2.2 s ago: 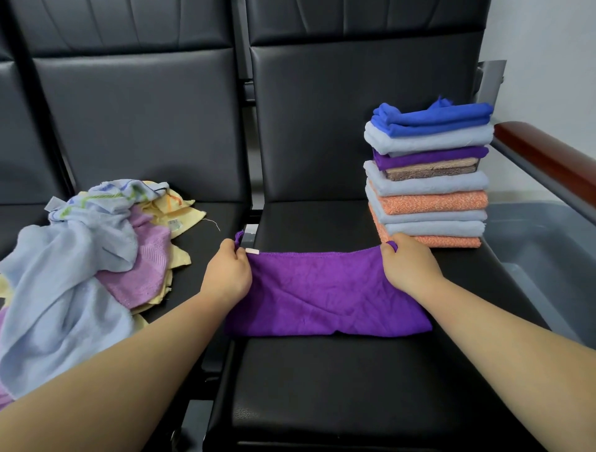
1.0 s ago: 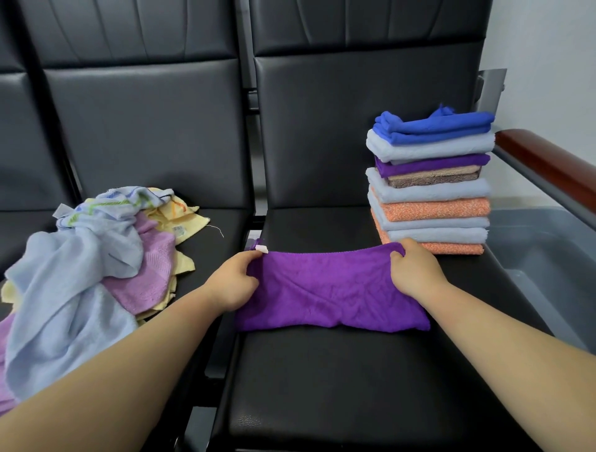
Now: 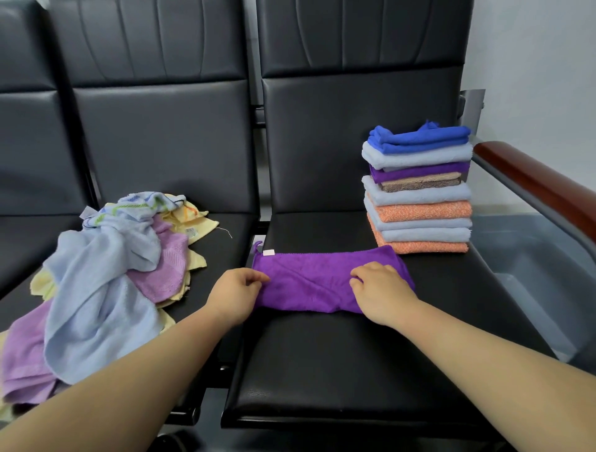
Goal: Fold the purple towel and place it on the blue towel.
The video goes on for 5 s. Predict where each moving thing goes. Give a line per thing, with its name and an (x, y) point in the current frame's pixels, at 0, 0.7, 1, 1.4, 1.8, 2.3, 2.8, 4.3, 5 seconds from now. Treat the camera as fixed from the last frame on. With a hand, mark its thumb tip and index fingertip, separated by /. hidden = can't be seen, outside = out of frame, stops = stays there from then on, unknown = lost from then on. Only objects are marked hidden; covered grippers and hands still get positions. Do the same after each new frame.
dark purple towel: (326, 280) (326, 283) (331, 284) (334, 287) (330, 293) (330, 250) (320, 281) (310, 266) (314, 265)
left hand: (254, 281)/(269, 281) (280, 281)/(278, 278) (318, 292)/(310, 267) (316, 273)/(306, 266) (285, 267)/(283, 263) (271, 221)/(271, 216) (255, 292)/(268, 290) (358, 321)/(350, 293) (332, 311)/(328, 310)
right hand: (355, 275)/(353, 273) (363, 286)/(364, 276) (363, 298)/(376, 271) (367, 284)/(378, 274) (386, 264)/(396, 266) (398, 236)/(397, 210) (389, 311)/(378, 310) (399, 275)/(389, 275) (396, 285)/(387, 286)

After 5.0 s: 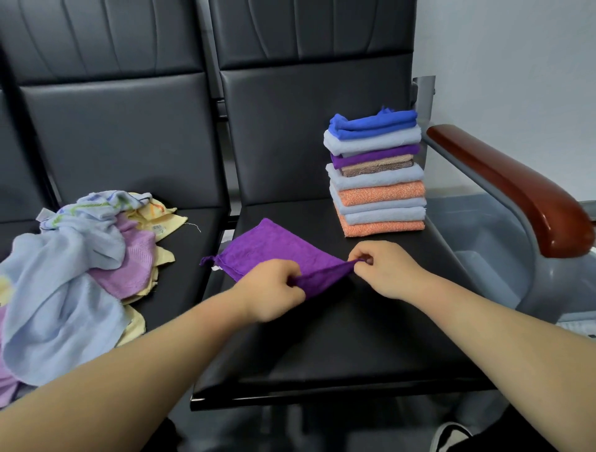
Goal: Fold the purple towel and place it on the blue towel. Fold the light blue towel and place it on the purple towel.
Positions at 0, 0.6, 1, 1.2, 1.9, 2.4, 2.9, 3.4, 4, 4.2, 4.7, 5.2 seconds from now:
dark purple towel: (284, 253) (278, 293) (281, 294) (278, 294) (391, 262) (381, 250) stops
light blue striped towel: (65, 280) (65, 280) (65, 280) (65, 280) (65, 280) (65, 280) (70, 297) (57, 293) (106, 255) (125, 245) (236, 214) (292, 272)
left hand: (295, 292)/(290, 291) (227, 276)/(232, 275) (232, 268)/(217, 268) (249, 283)/(244, 275) (382, 264)/(378, 243) (306, 267)/(301, 242) (79, 261)/(64, 248) (76, 220)/(71, 232) (72, 220)/(89, 236) (82, 209)/(112, 228) (214, 191)/(232, 204) (280, 312)/(276, 300)
right hand: (355, 263)/(347, 265) (301, 242)/(311, 259) (301, 257)/(318, 257) (289, 265)/(294, 256) (407, 262)/(410, 240) (328, 273)/(329, 250) (133, 274)/(141, 263) (115, 223)/(112, 246) (128, 165)/(121, 170) (140, 147)/(131, 155) (243, 121)/(241, 129) (314, 279)/(312, 272)

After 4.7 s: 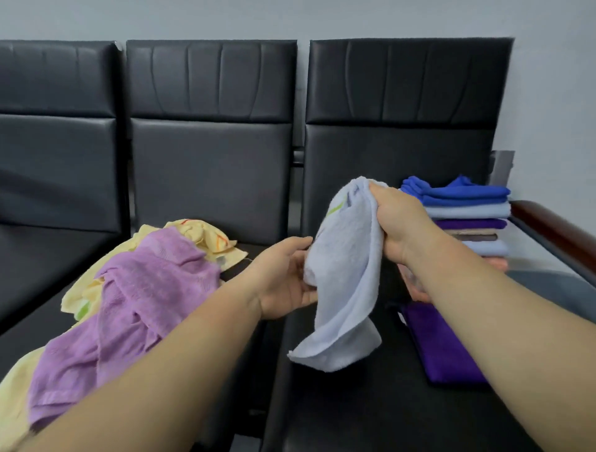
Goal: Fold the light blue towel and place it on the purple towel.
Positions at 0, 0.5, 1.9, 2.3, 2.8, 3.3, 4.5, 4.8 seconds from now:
light blue striped towel: (343, 275) (380, 340) (370, 343) (376, 340) (395, 357) (417, 332) (400, 340) (406, 351)
left hand: (313, 244)/(326, 258) (363, 383)/(354, 367) (362, 304)/(365, 293) (367, 277)/(363, 276) (383, 264)/(363, 270) (389, 325)/(380, 327) (360, 313)/(351, 315) (381, 328)/(374, 320)
right hand: (356, 183)/(351, 190) (396, 350)/(394, 342) (379, 328)/(385, 316) (372, 337)/(373, 330) (393, 296)/(376, 297) (445, 249)/(417, 244) (411, 329)/(427, 330) (408, 349)/(411, 342)

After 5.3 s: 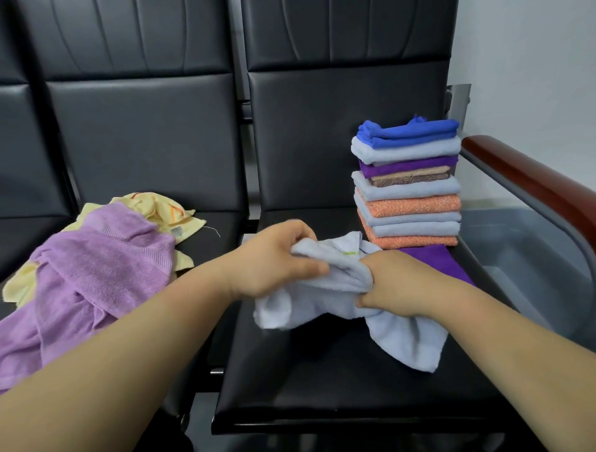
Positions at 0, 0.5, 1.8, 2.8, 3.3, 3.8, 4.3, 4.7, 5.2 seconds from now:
light blue striped towel: (337, 284) (334, 277) (332, 266) (328, 256) (329, 263) (323, 268) (321, 267) (324, 255) (301, 259)
left hand: (323, 267)/(311, 259) (320, 249)/(307, 247) (306, 245)/(302, 237) (300, 242)/(289, 248) (298, 255)/(288, 259) (289, 279)/(272, 274) (287, 276)/(274, 265) (291, 228)/(296, 225) (255, 223)/(248, 229)
right hand: (363, 297)/(360, 290) (352, 297)/(350, 284) (348, 296)/(355, 284) (352, 270)/(364, 267) (352, 268)/(362, 269) (347, 253)/(346, 253) (361, 246)/(359, 250) (352, 277)/(367, 271) (378, 241)/(372, 239)

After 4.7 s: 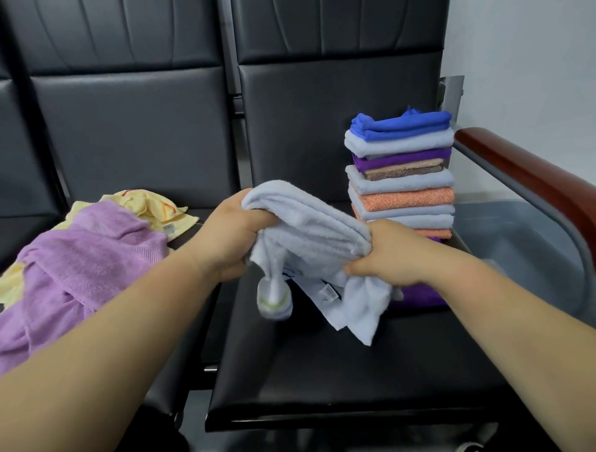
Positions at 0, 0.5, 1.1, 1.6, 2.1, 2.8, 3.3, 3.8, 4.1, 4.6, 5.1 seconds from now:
light blue striped towel: (317, 250) (294, 254) (283, 241) (291, 291) (287, 329) (289, 328) (288, 328) (290, 329) stops
left hand: (283, 222)/(288, 219) (247, 219)/(240, 225) (224, 266)/(220, 257) (279, 302)/(253, 298) (272, 286)/(248, 298) (253, 296)/(251, 290) (257, 287)/(247, 286) (253, 277)/(250, 278) (253, 278)/(250, 280) (252, 274)/(248, 279) (256, 264)/(247, 271)
right hand: (345, 271)/(360, 265) (372, 235)/(365, 233) (337, 258)/(342, 253) (325, 299)/(334, 293) (313, 283)/(337, 299) (336, 297)/(344, 299) (345, 270)/(342, 270) (344, 289)/(341, 285) (339, 294)/(342, 296) (355, 273)/(352, 272) (359, 257)/(354, 260)

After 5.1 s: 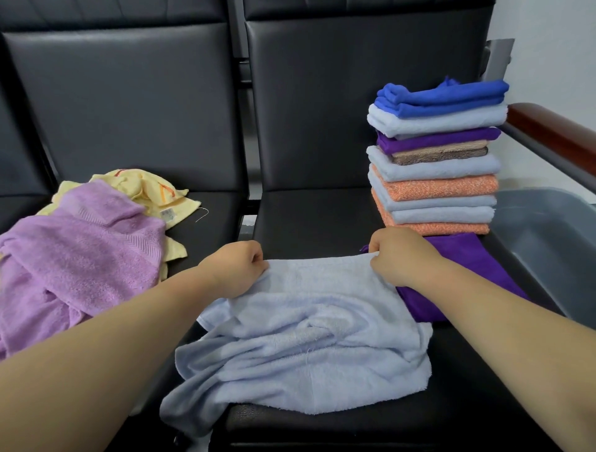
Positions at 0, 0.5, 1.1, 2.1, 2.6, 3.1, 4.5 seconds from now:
light blue striped towel: (307, 336) (307, 328) (306, 324) (293, 314) (258, 131) (271, 255) (284, 294)
left hand: (265, 259)/(255, 267) (262, 254)/(252, 256) (218, 281)/(189, 267) (166, 257)/(165, 268) (91, 69)/(109, 76) (145, 242)/(147, 251) (189, 241)/(188, 249)
right hand: (384, 254)/(377, 257) (373, 248)/(378, 251) (385, 243)/(386, 254) (370, 236)/(374, 228) (388, 61)/(380, 57) (376, 260)/(390, 271) (370, 245)/(373, 252)

